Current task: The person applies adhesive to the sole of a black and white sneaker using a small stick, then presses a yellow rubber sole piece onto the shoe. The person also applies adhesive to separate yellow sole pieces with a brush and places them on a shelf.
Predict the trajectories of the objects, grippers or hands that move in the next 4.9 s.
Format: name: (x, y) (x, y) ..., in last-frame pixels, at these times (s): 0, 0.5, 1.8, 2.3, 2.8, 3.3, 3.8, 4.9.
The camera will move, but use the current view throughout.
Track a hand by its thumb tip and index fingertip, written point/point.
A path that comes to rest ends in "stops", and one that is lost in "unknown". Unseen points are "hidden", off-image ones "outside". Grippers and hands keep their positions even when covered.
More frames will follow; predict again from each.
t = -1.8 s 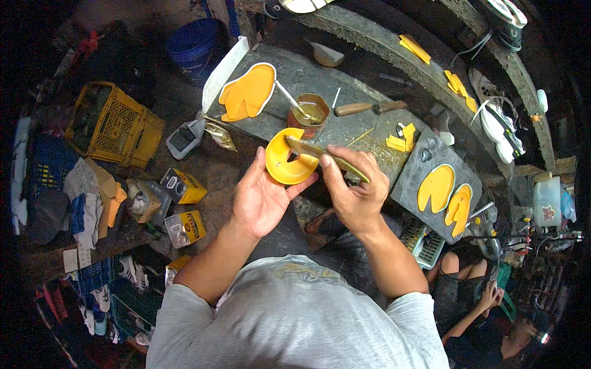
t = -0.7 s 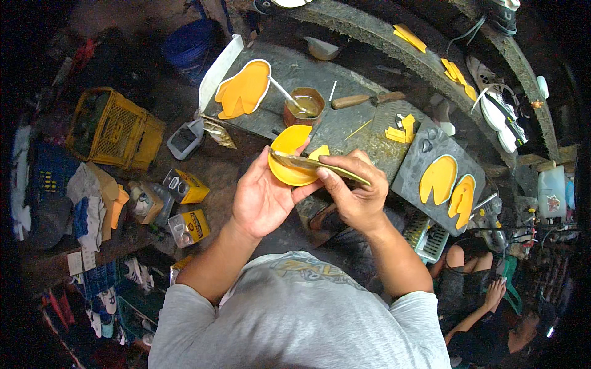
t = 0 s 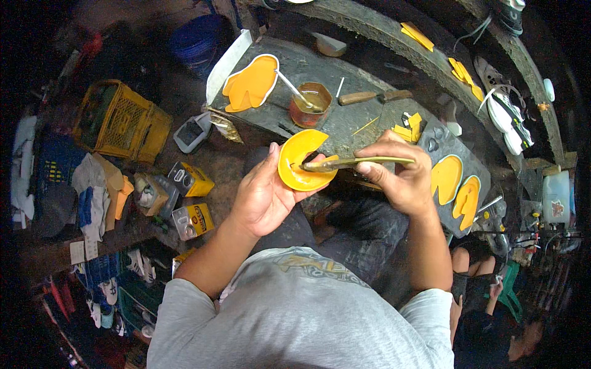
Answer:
adhesive brush with yellow-green handle: (356, 162) (360, 161) (354, 99) (319, 169) (349, 158) (334, 192) (355, 176) (454, 202)
yellow U-shaped rubber heel piece: (306, 161) (303, 159) (261, 139) (274, 142) (284, 154) (290, 151) (299, 161) (375, 8)
left hand: (271, 144)/(309, 140) (268, 145)/(301, 138) (228, 138)/(258, 121) (236, 138)/(269, 118) (248, 147)/(276, 123) (264, 155)/(279, 120) (268, 159)/(291, 131) outside
right hand: (353, 171)/(354, 156) (357, 164)/(362, 152) (362, 105)/(360, 95) (323, 177)/(320, 163) (355, 157)/(354, 143) (334, 198)/(332, 187) (356, 182)/(355, 168) (459, 203)/(455, 192)

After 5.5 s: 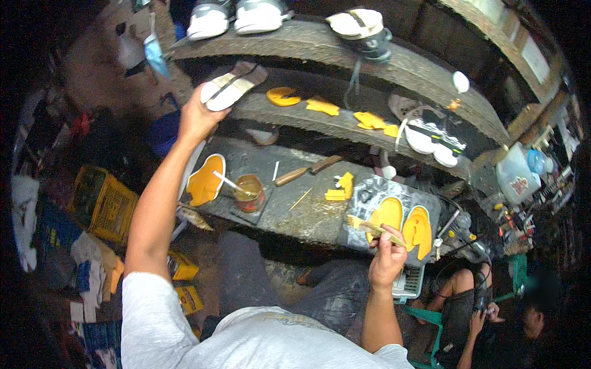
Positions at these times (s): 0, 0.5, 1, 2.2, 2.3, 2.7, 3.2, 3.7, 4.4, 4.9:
adhesive brush with yellow-green handle: (379, 232) (379, 236) (399, 265) (427, 276) (429, 274) (442, 281) (291, 190) (269, 178) (253, 219) (238, 239)
yellow U-shaped rubber heel piece: (416, 227) (416, 227) (416, 227) (416, 227) (416, 227) (417, 232) (226, 238) (207, 231) (226, 229) (229, 231)
black and white sneaker: (233, 86) (399, 60) hidden hidden hidden hidden (413, 53) stops
left hand: (229, 109)/(210, 84) (392, 98)/(394, 37) (314, 131)/(293, 128) (326, 131)/(321, 101) (344, 155)/(346, 130) (419, 227)/(422, 217) (205, 229)/(234, 221) (188, 226)/(207, 209) (208, 225)/(227, 210) (209, 226)/(229, 210)
right hand: (385, 234)/(382, 228) (388, 240)/(384, 232) (411, 266)/(406, 261) (436, 274)/(431, 268) (441, 273)/(436, 266) (459, 284)/(455, 274) (298, 194)/(296, 185) (271, 178)/(272, 173) (258, 218)/(259, 208) (246, 238)/(241, 229)

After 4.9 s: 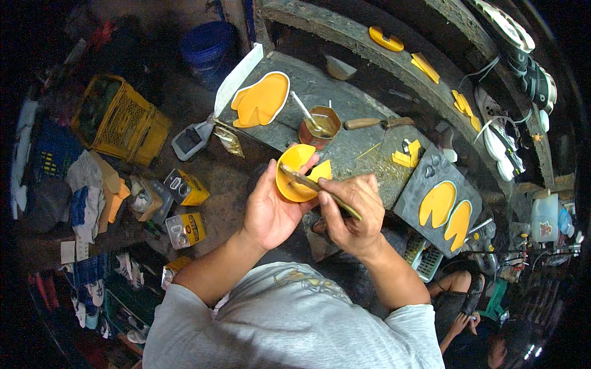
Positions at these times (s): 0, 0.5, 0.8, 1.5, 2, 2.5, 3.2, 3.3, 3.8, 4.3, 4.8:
adhesive brush with yellow-green handle: (319, 189) (342, 182) (349, 182) (343, 182) (332, 194) (350, 209) (383, 148) (375, 139) (344, 121) (374, 128) (340, 168)
yellow U-shaped rubber heel piece: (301, 174) (302, 177) (304, 178) (308, 178) (307, 182) (311, 184) (281, 175) (269, 168) (230, 166) (259, 160) (283, 164)
left hand: (270, 160)/(298, 145) (268, 162)/(298, 146) (268, 165)/(298, 147) (272, 166)/(304, 153) (270, 167)/(307, 156) (273, 167)/(313, 158) (251, 153)/(283, 137) (228, 153)/(259, 128) (198, 156)/(236, 137) (221, 150)/(262, 127) (236, 147)/(286, 126)
right hand: (328, 189)/(329, 178) (350, 185)/(353, 173) (356, 186)/(361, 174) (344, 189)/(350, 176) (336, 201)/(336, 187) (348, 215)/(349, 200) (389, 154)/(387, 144) (377, 142)/(377, 133) (348, 124)/(350, 116) (376, 131)/(374, 124) (344, 172)/(343, 160)

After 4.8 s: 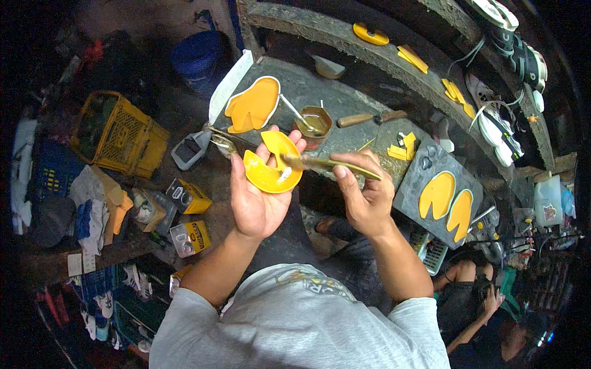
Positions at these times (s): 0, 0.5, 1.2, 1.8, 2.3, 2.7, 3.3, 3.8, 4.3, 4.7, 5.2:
adhesive brush with yellow-green handle: (331, 165) (335, 173) (347, 164) (348, 162) (342, 169) (334, 179) (341, 180) (340, 189) (339, 194) (350, 197) (329, 205)
yellow U-shaped rubber heel piece: (274, 165) (277, 168) (289, 181) (298, 189) (293, 182) (285, 175) (291, 184) stops
left hand: (228, 152)/(277, 128) (233, 151)/(284, 131) (245, 158)/(299, 145) (257, 162)/(311, 153) (251, 161)/(295, 143) (249, 165)/(283, 139) (257, 167)/(299, 154) (265, 179)/(287, 144) (271, 190)/(287, 144) (248, 165)/(296, 145) (253, 163)/(300, 143)
right hand: (335, 169)/(333, 157) (339, 177)/(337, 166) (351, 165)/(348, 156) (356, 166)/(353, 155) (350, 174)/(350, 161) (334, 183)/(336, 173) (337, 185)/(340, 173) (336, 197)/(339, 187) (339, 195)/(341, 187) (351, 196)/(351, 184) (331, 210)/(333, 197)

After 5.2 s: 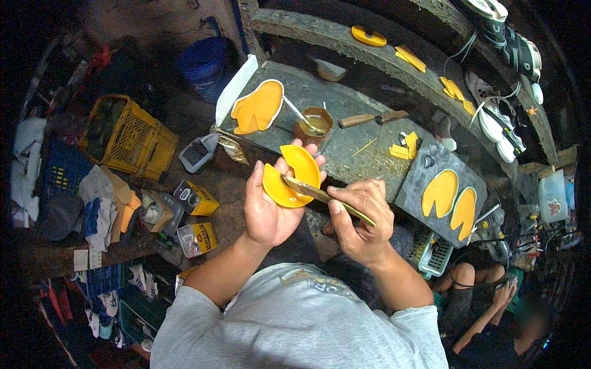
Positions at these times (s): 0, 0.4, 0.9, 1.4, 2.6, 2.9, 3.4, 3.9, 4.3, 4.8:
adhesive brush with yellow-green handle: (328, 198) (379, 192) (394, 208) (402, 224) (407, 229) (421, 225) (412, 224) (414, 228) (397, 224) (404, 231)
yellow U-shaped rubber heel piece: (291, 178) (297, 174) (334, 189) (374, 170) (372, 141) (383, 151) (380, 145) (372, 95) (451, 145) (459, 167)
left hand: (256, 159)/(301, 141) (283, 171)/(290, 136) (349, 214)/(318, 149) (381, 191)/(375, 141) (338, 129)/(378, 138) (356, 143)/(383, 144) (368, 156)/(368, 136) (359, 107)/(370, 86) (445, 181)/(440, 127) (454, 193)/(453, 156)
right hand: (330, 203)/(331, 190) (386, 195)/(383, 184) (403, 208)/(398, 199) (407, 219)/(400, 214) (415, 225)/(406, 220) (427, 230)/(422, 219) (421, 226)/(415, 216) (423, 230)/(417, 221) (401, 224)/(397, 216) (410, 230)/(405, 222)

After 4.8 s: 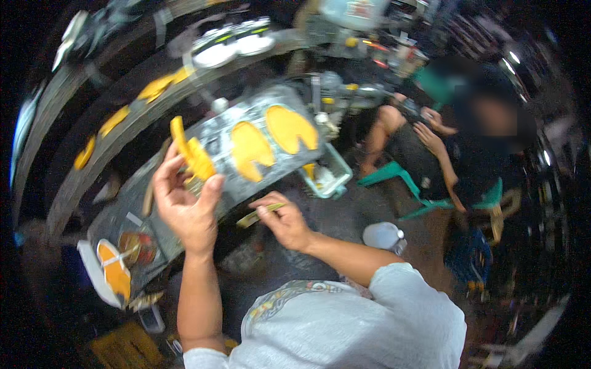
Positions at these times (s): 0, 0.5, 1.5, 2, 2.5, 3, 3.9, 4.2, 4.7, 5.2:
adhesive brush with yellow-green handle: (260, 214) (275, 221) (274, 219) (296, 223) (329, 228) (382, 236) (406, 214) (392, 218) hidden hidden
yellow U-shaped rubber heel piece: (192, 152) (262, 147) (318, 131) (421, 109) (455, 188) (392, 128) (401, 171) (379, 131) (276, 133) (212, 168)
left hand: (215, 174)/(180, 153) (290, 182)/(243, 147) (330, 185)/(286, 116) (348, 80)/(423, 102) (411, 119)/(453, 172) (364, 93)/(402, 129) (375, 131)/(394, 160) (346, 115)/(386, 129) (248, 150)/(271, 125) (177, 191)/(202, 157)
right hand: (261, 210)/(253, 207) (278, 212)/(272, 216) (277, 209)/(272, 214) (276, 210)/(271, 216) (273, 209)/(267, 217) (396, 224)/(367, 218) (411, 203)/(393, 169) (397, 210)/(369, 185) (313, 197)/(301, 160) (289, 205)/(270, 177)

